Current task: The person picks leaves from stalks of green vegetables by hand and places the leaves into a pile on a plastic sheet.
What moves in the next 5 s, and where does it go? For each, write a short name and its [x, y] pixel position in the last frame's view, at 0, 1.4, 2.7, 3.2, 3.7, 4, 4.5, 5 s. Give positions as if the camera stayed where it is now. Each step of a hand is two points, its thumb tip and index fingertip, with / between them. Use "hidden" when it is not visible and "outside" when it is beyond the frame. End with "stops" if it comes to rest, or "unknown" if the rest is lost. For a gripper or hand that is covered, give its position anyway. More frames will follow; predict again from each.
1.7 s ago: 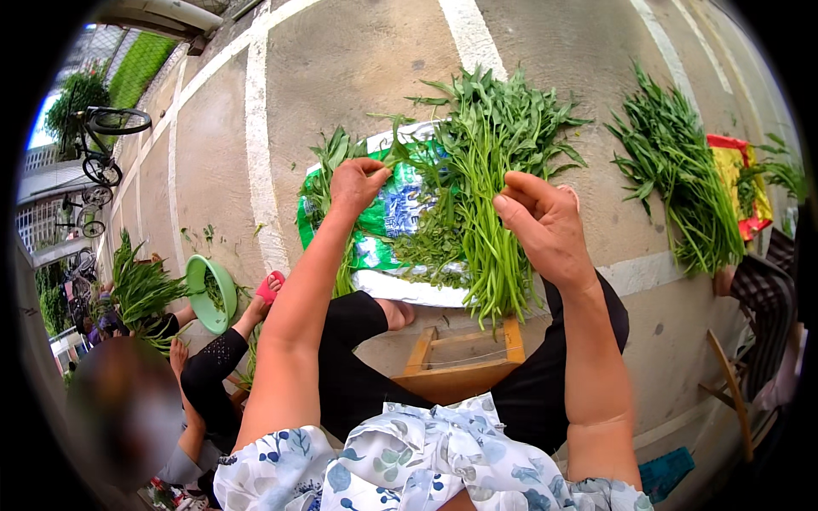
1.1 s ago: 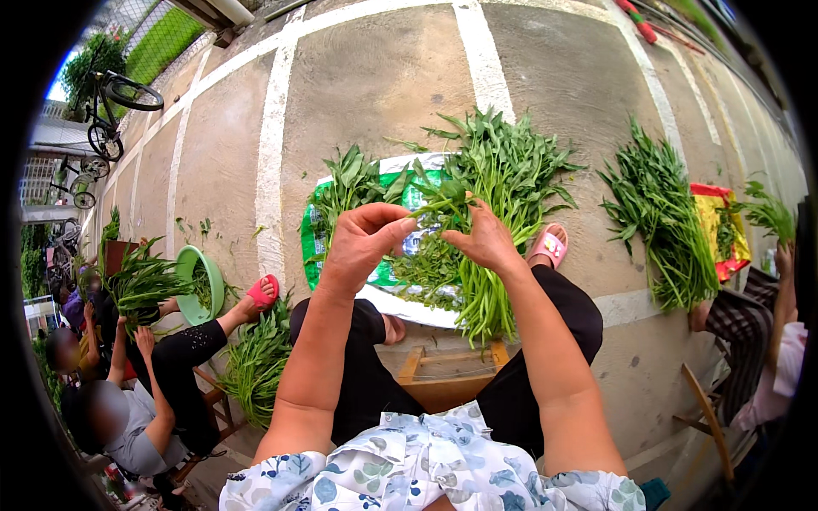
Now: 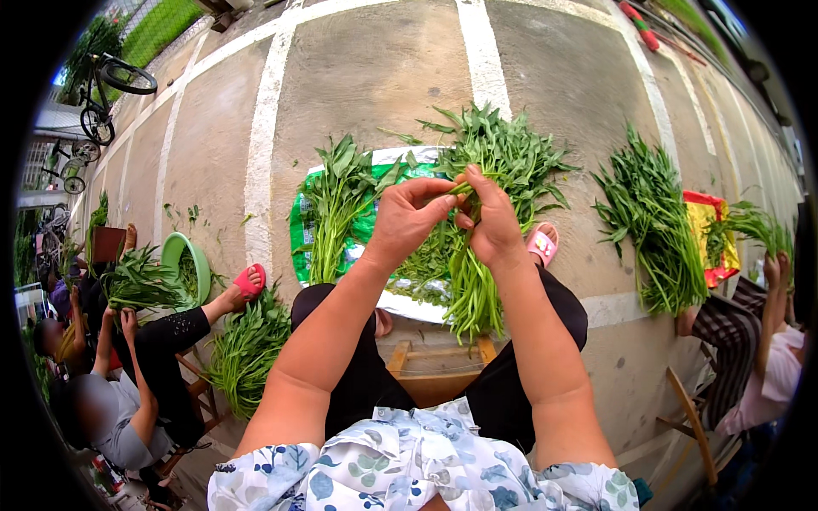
small water spinach sprig: [460, 189] [459, 188] [447, 190] [451, 194] [443, 194] [423, 188] [429, 189] [433, 197]
left hand: [454, 197]/[457, 185] [436, 199]/[446, 211] [427, 196]/[438, 208] [441, 207]/[442, 223] [436, 202]/[443, 216] [413, 194]/[425, 206] [420, 194]/[430, 209] [426, 208]/[436, 222]
right hand: [477, 167]/[468, 172] [546, 173]/[541, 167] [472, 199]/[478, 190] [498, 181]/[492, 182] [542, 170]/[537, 181] [486, 208]/[489, 205] [486, 177]/[481, 172] [473, 185]/[467, 175]

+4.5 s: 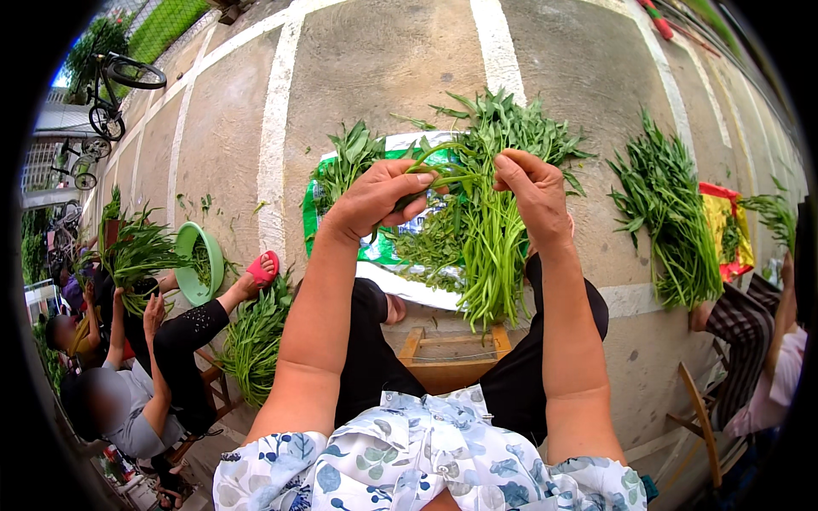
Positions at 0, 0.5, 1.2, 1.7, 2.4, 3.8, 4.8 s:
small water spinach sprig: [441, 171] [445, 180] [402, 149] [418, 160] [420, 148] [349, 215] hidden
left hand: [431, 176]/[442, 191] [437, 190]/[448, 205] [398, 141]/[418, 143] [418, 148]/[434, 148] [416, 151]/[426, 161] [345, 254]/[339, 242] [416, 138]/[418, 131]
right hand: [499, 159]/[494, 154] [485, 167]/[479, 158] [475, 207]/[474, 193] [416, 205]/[426, 213] [505, 157]/[497, 150] [512, 166]/[508, 159] [573, 273]/[581, 247]

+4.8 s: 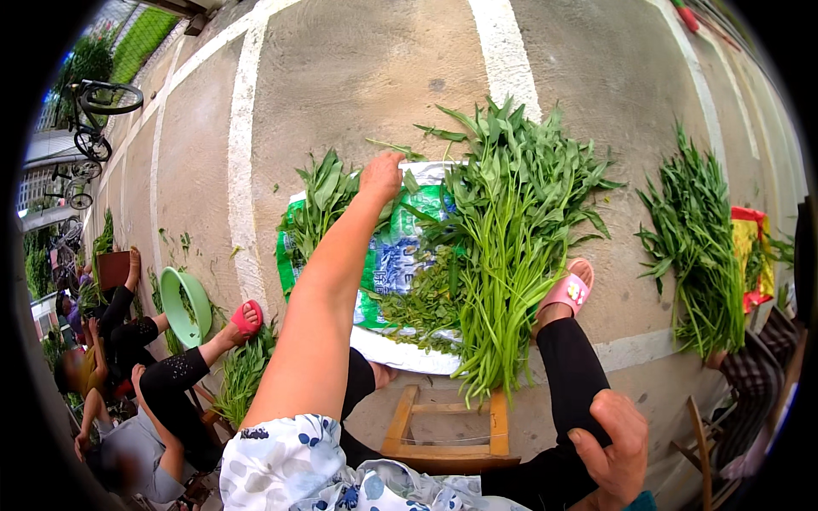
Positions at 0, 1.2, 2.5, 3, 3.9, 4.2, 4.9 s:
loose green leaf with stem: [399, 151] [393, 190] hidden [360, 334] [353, 288] [354, 297] [352, 290]
left hand: [399, 170]/[402, 159] [394, 206]/[393, 200] [451, 330]/[449, 328] [382, 331]/[393, 313] [378, 302]/[387, 281] stops
right hand: [576, 436]/[595, 408] [563, 442]/[586, 413] [539, 434]/[551, 405] [480, 368]/[486, 323] [510, 309]/[533, 295] [482, 331]/[527, 308] [517, 323]/[526, 310]

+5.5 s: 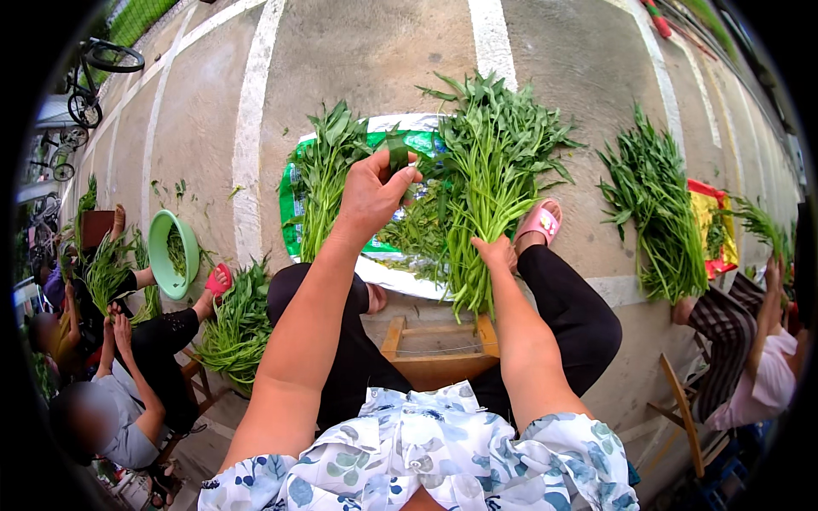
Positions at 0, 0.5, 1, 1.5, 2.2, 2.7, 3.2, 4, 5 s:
loose green leaf with stem: [397, 153] [412, 142] [438, 162] hidden hidden hidden hidden hidden hidden
bunch of water spinach stalks: [498, 220] [521, 215] [577, 192] [428, 181] [409, 198] [406, 188] [409, 174] [422, 174] [395, 159]
left hand: [412, 168]/[414, 161] [427, 160]/[429, 154] [452, 174]/[458, 175] [449, 179]/[445, 182] [444, 187]/[453, 182] [431, 196]/[429, 191] [445, 172]/[435, 191] [452, 195]/[441, 192] [428, 165]/[430, 181]
right hand: [474, 238]/[496, 239] [509, 232]/[511, 229] [547, 176]/[550, 181] [419, 202]/[428, 187] [399, 217]/[402, 190] [491, 152]/[487, 152] outside [475, 139]/[478, 142] [497, 145]/[491, 142]

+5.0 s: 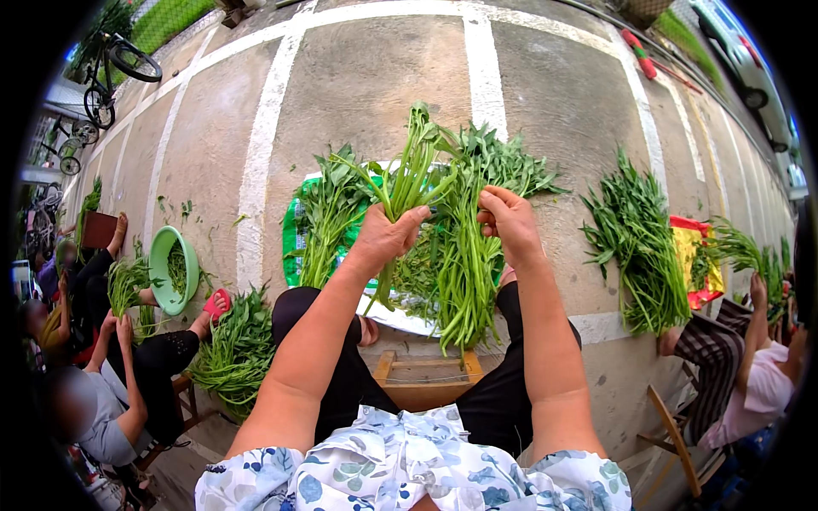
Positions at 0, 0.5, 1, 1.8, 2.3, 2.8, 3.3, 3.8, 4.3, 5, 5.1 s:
bunch of water spinach stalks: [403, 198] [414, 198] [403, 195] [408, 197] [396, 193] [435, 208] [449, 218] [439, 241] [434, 238] [430, 248] [431, 248]
left hand: [424, 208]/[425, 222] [434, 212]/[435, 226] [425, 206]/[415, 225] [429, 212]/[419, 228] [419, 204]/[412, 220] [449, 228]/[443, 228] [456, 242]/[446, 236] [441, 244]/[453, 228] [432, 243]/[442, 225] [428, 247]/[434, 240] [430, 248]/[438, 239]
right hand: [484, 192]/[479, 190] [448, 195]/[434, 205] [506, 176]/[498, 179] [514, 175]/[506, 177] [482, 205]/[484, 190] [463, 210]/[458, 200] [460, 207]/[456, 201] [468, 231]/[472, 209] [466, 211]/[460, 199] [447, 235]/[462, 235] [450, 234]/[465, 242]

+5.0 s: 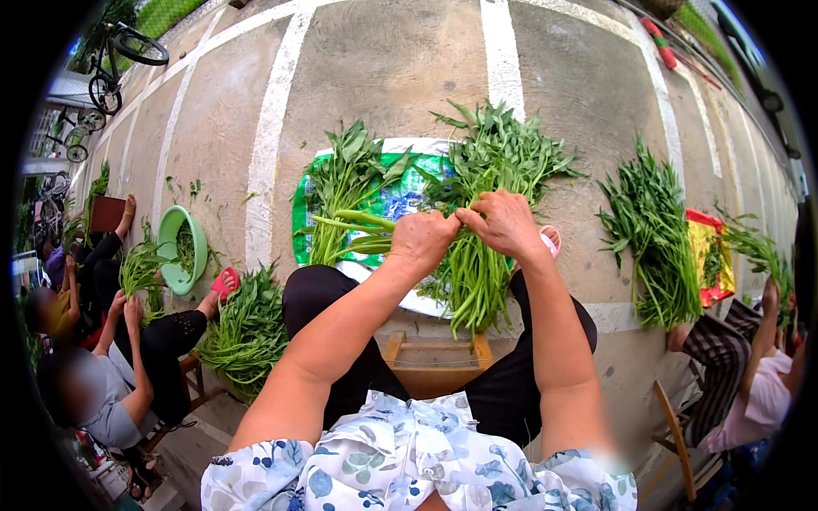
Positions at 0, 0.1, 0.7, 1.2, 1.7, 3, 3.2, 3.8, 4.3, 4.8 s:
bunch of water spinach stalks: [445, 227] [446, 227] [443, 192] [410, 179] [414, 178] [397, 167] [399, 169] [406, 173] [402, 169] [393, 168]
left hand: [442, 227]/[450, 219] [445, 228]/[453, 219] [456, 210]/[450, 202] [433, 187]/[431, 191] [431, 186]/[432, 194] [420, 169]/[429, 170] [422, 174]/[431, 175] [430, 177]/[440, 176] [429, 171]/[428, 178] [418, 166]/[423, 172]
right hand: [463, 215]/[478, 215] [466, 214]/[482, 223] [533, 150]/[527, 158] [492, 191]/[496, 179] [473, 201]/[475, 174] [501, 188]/[492, 176] [477, 200]/[482, 179] [461, 206]/[457, 208] [461, 207]/[455, 188] [456, 192]/[452, 178]

